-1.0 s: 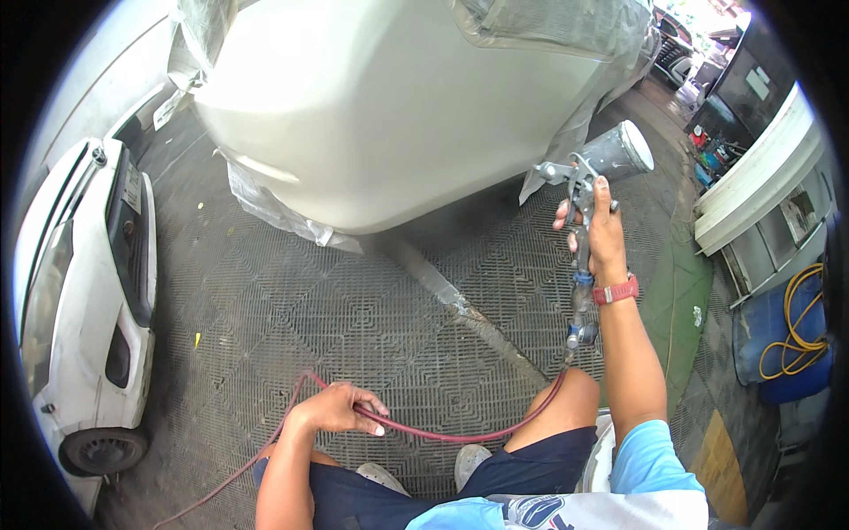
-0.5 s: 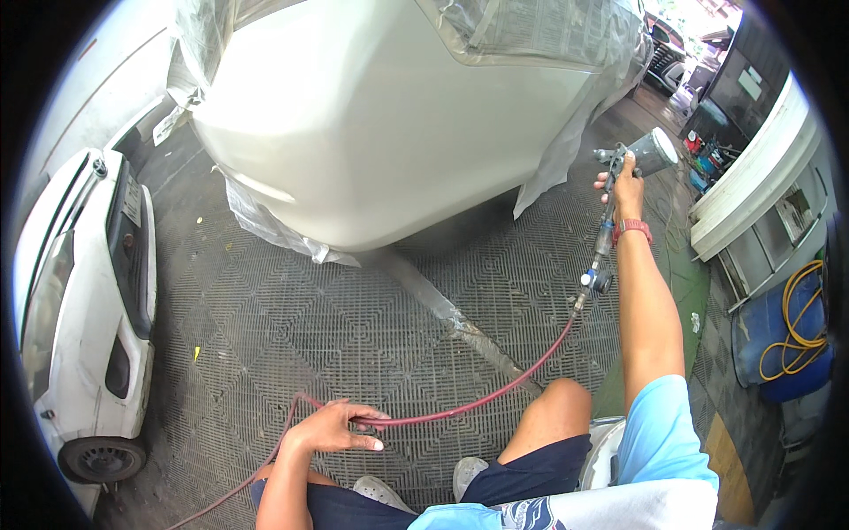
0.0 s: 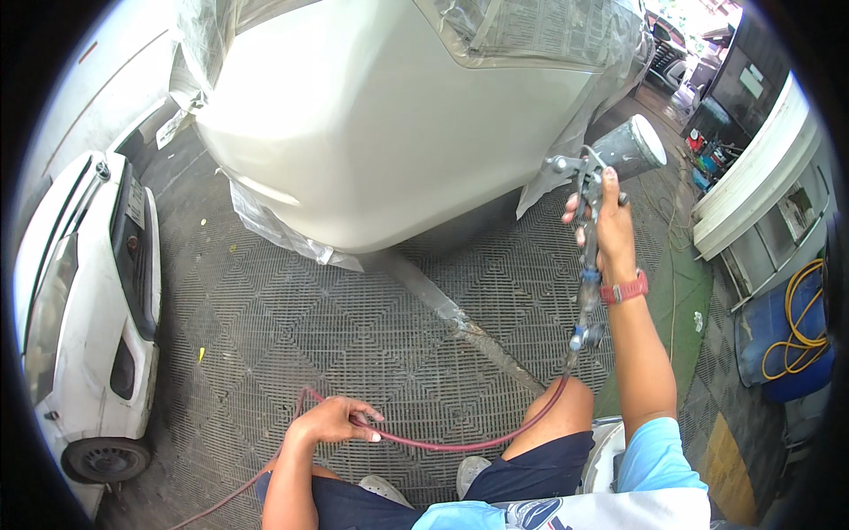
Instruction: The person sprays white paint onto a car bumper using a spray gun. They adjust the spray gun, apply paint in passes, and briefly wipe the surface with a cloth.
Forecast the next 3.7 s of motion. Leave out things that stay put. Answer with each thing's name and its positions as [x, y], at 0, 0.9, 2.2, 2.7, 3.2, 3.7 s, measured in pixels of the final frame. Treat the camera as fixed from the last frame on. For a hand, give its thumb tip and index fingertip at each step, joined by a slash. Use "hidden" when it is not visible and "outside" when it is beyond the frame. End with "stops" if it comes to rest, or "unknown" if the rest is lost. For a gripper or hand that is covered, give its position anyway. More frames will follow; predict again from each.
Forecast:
metal spray gun with paint cup: [593, 172] [605, 149] [566, 136] [619, 101] [648, 104] [634, 128]
red air hose: [402, 441] [427, 438] [427, 467] [447, 445] [454, 380] [436, 369]
left hand: [381, 442]/[379, 421] [414, 442]/[408, 432] [412, 469]/[401, 451] [435, 451]/[422, 439] [439, 392]/[426, 388] [407, 383]/[395, 382]
right hand: [609, 170]/[576, 187] [624, 142]/[585, 147] [591, 129]/[534, 153] [636, 93]/[599, 110] [658, 98]/[633, 107] [640, 117]/[616, 128]

